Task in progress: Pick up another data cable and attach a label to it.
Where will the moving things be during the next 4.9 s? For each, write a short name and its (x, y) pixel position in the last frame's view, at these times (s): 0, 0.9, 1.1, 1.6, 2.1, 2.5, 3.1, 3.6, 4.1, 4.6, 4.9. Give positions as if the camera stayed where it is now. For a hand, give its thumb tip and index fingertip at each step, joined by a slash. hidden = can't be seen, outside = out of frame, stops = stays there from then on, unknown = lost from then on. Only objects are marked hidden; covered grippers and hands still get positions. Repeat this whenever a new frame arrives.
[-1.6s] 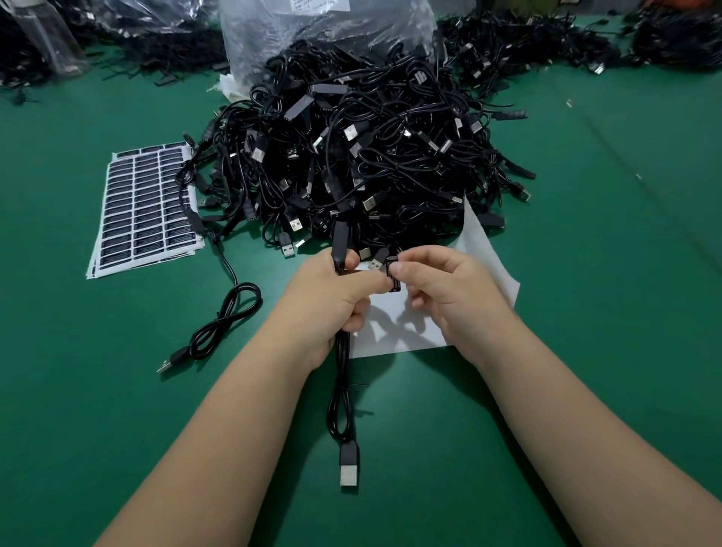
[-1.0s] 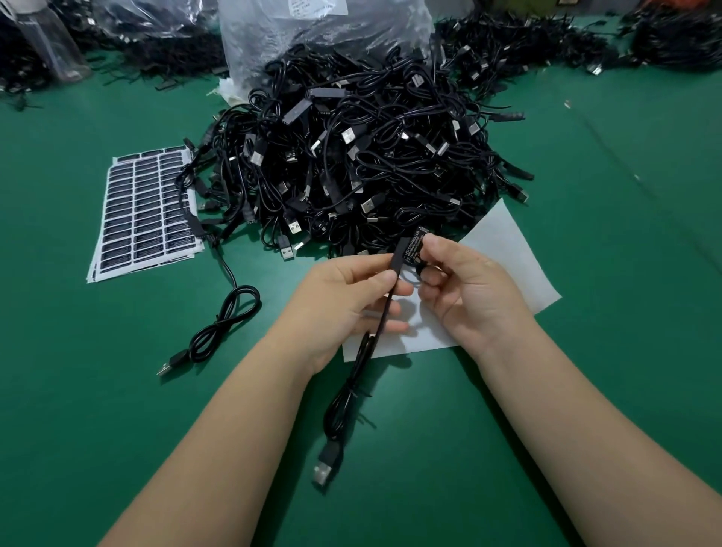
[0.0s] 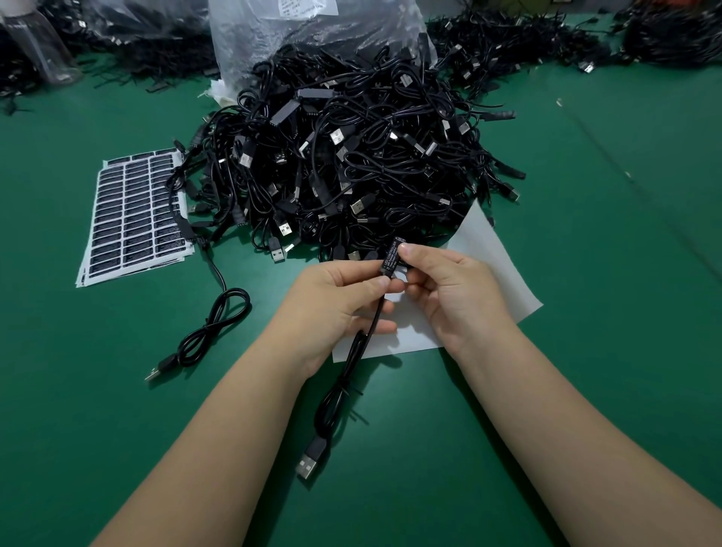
black USB cable: (346, 372) (348, 373) (346, 374) (347, 373) (345, 373) (346, 376) (354, 378) (352, 377) (347, 374) (336, 385) (334, 380)
small black label: (393, 257) (392, 256) (390, 259) (389, 260) (388, 259) (389, 262) (385, 262) (385, 262) (386, 256) (382, 266) (380, 266)
left hand: (387, 283)/(398, 269) (384, 272)/(396, 274) (379, 273)/(393, 272) (380, 274)/(392, 272) (383, 267)/(394, 276) (386, 271)/(407, 282) (383, 271)/(410, 275) (383, 271)/(408, 278) (380, 268)/(397, 281) (373, 280)/(384, 298) (363, 275)/(377, 292)
right hand: (393, 248)/(396, 255) (392, 252)/(394, 255) (393, 250)/(393, 252) (391, 250)/(391, 255) (387, 252)/(388, 251) (389, 253)/(393, 256) (384, 254)/(390, 258) (387, 248)/(414, 225) (403, 249)/(395, 227) (387, 256)/(378, 253) (386, 266)/(383, 264)

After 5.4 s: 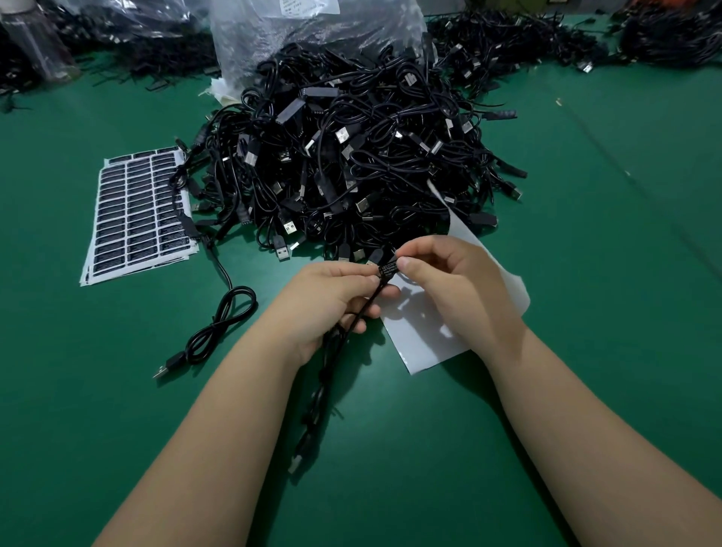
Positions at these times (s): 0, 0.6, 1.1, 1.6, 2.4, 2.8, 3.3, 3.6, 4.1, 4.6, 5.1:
black USB cable: (326, 372) (310, 373) (311, 373) (314, 371) (329, 373) (329, 370) (323, 366) (328, 363) (338, 369) stops
left hand: (377, 281)/(386, 272) (378, 289)/(397, 281) (377, 288)/(398, 282) (375, 288)/(393, 281) (380, 278)/(391, 287) (379, 278)/(391, 286) (375, 269)/(380, 278) (376, 267)/(384, 275) (382, 274)/(394, 276) (384, 272)/(402, 268) (386, 273)/(404, 274)
right hand: (397, 255)/(393, 253) (399, 260)/(394, 261) (396, 261)/(395, 264) (395, 263)/(393, 262) (393, 266)/(391, 265) (387, 271)/(390, 269) (415, 249)/(400, 247) (400, 251)/(399, 261) (400, 260)/(400, 269) stops

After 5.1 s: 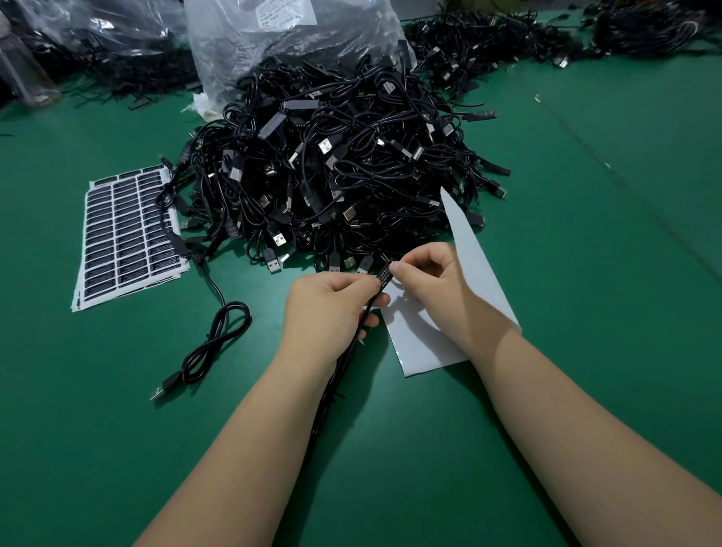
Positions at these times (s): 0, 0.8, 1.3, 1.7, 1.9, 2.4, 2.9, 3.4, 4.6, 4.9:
left hand: (377, 279)/(394, 280) (378, 283)/(397, 285) (381, 280)/(397, 283) (382, 281)/(398, 288) (383, 282)/(398, 291) (384, 286)/(396, 294) (391, 279)/(401, 291) (387, 284)/(397, 296) (386, 276)/(404, 281) (383, 281)/(402, 286)
right hand: (387, 262)/(392, 271) (390, 261)/(398, 269) (391, 259)/(398, 269) (391, 259)/(397, 267) (394, 259)/(398, 268) (391, 260)/(396, 265) (385, 264)/(389, 266) (384, 267)/(392, 277) (396, 262)/(388, 258) (405, 253)/(387, 255)

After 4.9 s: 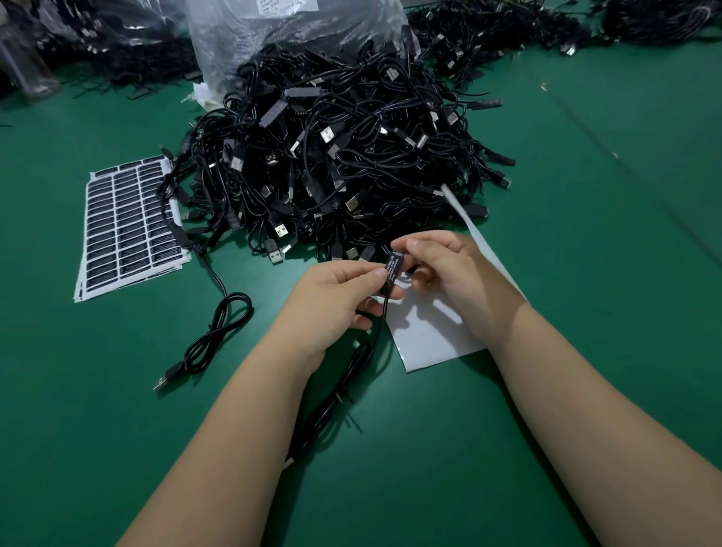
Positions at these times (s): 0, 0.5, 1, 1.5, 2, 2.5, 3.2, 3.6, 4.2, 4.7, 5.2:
black USB cable: (349, 376) (343, 374) (344, 372) (342, 373) (340, 372) (340, 373) (333, 370) (334, 372) (320, 374) (146, 365) (116, 426)
small black label: (394, 265) (398, 264) (399, 263) (399, 265) (391, 267) (392, 271) (395, 265) (399, 267) (350, 241) (165, 254) (136, 284)
left hand: (385, 271)/(405, 276) (392, 270)/(410, 273) (390, 272)/(408, 275) (388, 275)/(401, 283) (379, 266)/(392, 278) (390, 283)/(398, 281) (384, 274)/(398, 275) (389, 280)/(406, 282) (336, 253)/(356, 256) (181, 253)/(172, 269) (152, 292)/(165, 317)
right hand: (408, 244)/(389, 245) (405, 248)/(384, 249) (409, 249)/(386, 249) (401, 246)/(385, 250) (397, 250)/(383, 243) (391, 253)/(382, 243) (406, 245)/(390, 250) (406, 247)/(392, 246) (419, 228)/(400, 228) (473, 213)/(448, 213) (463, 216)/(444, 215)

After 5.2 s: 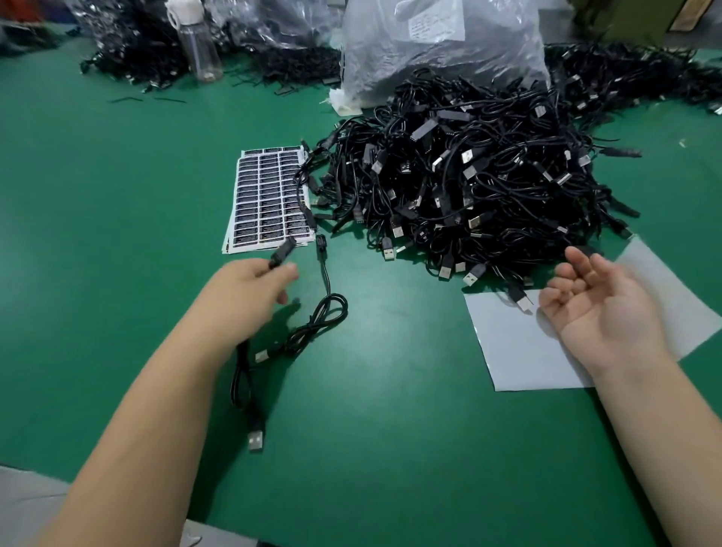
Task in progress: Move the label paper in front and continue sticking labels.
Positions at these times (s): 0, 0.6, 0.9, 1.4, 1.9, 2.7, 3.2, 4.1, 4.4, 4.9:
black USB cable: (243, 361) (267, 341) (278, 332) (296, 317) stops
small black label: (283, 250) (325, 250) stops
white backing paper: (556, 337) (556, 337) (556, 337) (618, 334) (573, 339) (588, 278) (627, 281) stops
black USB cable: hidden hidden hidden hidden hidden hidden hidden (566, 346) (537, 345) (544, 364)
sheet of black labels: (269, 199) (269, 199) (269, 199) (269, 199) (269, 199) (269, 199) (269, 199) (269, 199) (271, 188) (280, 167)
left hand: (296, 260)/(298, 282) (324, 291)/(317, 278) (402, 221)/(385, 206) (578, 430)/(547, 328) (552, 366)/(501, 318) (516, 328)/(482, 275) (474, 153)/(453, 156) (391, 239)/(397, 244) (306, 220)/(248, 198) (281, 184)/(281, 190)
right hand: (583, 257)/(564, 251) (580, 256)/(565, 250) (642, 292)/(613, 252) (640, 254)/(617, 254) (531, 349)/(555, 294) (546, 285)/(586, 252) (593, 261)/(579, 266) (546, 290)/(520, 293) (552, 275)/(521, 306) (551, 310)/(543, 264)

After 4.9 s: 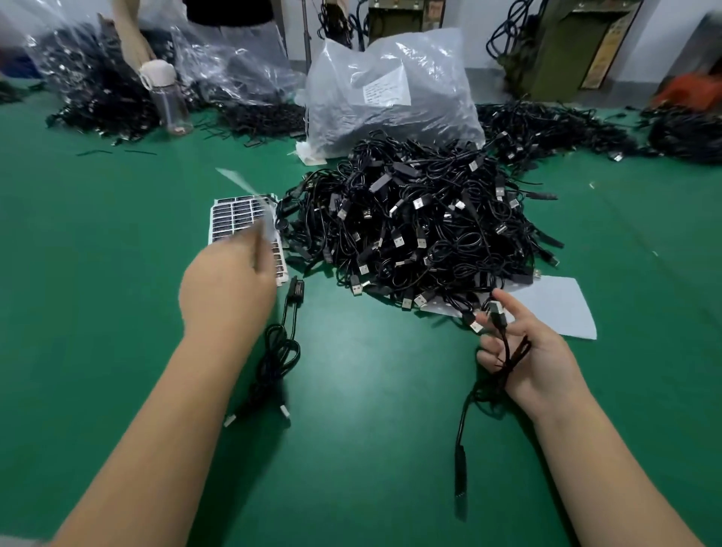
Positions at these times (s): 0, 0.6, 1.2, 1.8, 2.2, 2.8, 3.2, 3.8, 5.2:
black USB cable: (496, 378) (504, 380) (513, 434) (537, 391) (541, 384) (507, 381) (541, 265) (462, 317) (410, 402)
sheet of black labels: (257, 220) (416, 386) (417, 402) (421, 405) (409, 402) (422, 407) (427, 444) (426, 448) (443, 423)
black USB cable: hidden hidden (450, 336) (515, 307) (533, 297) (520, 294) stops
left hand: (259, 235)/(258, 239) (469, 391)/(426, 382) (456, 311)/(462, 323) (439, 308)/(462, 312) (449, 352)/(448, 331) (473, 338)/(467, 338) (441, 345)/(448, 337) (425, 302)/(438, 305) (447, 333)/(419, 323)
right hand: (497, 330)/(487, 291) (522, 320)/(525, 316) (468, 371)/(432, 371) (529, 278)/(507, 303) (534, 293)/(529, 312) (528, 298)/(496, 289) (557, 253)/(570, 252) (441, 311)/(432, 294) (467, 328)/(460, 315)

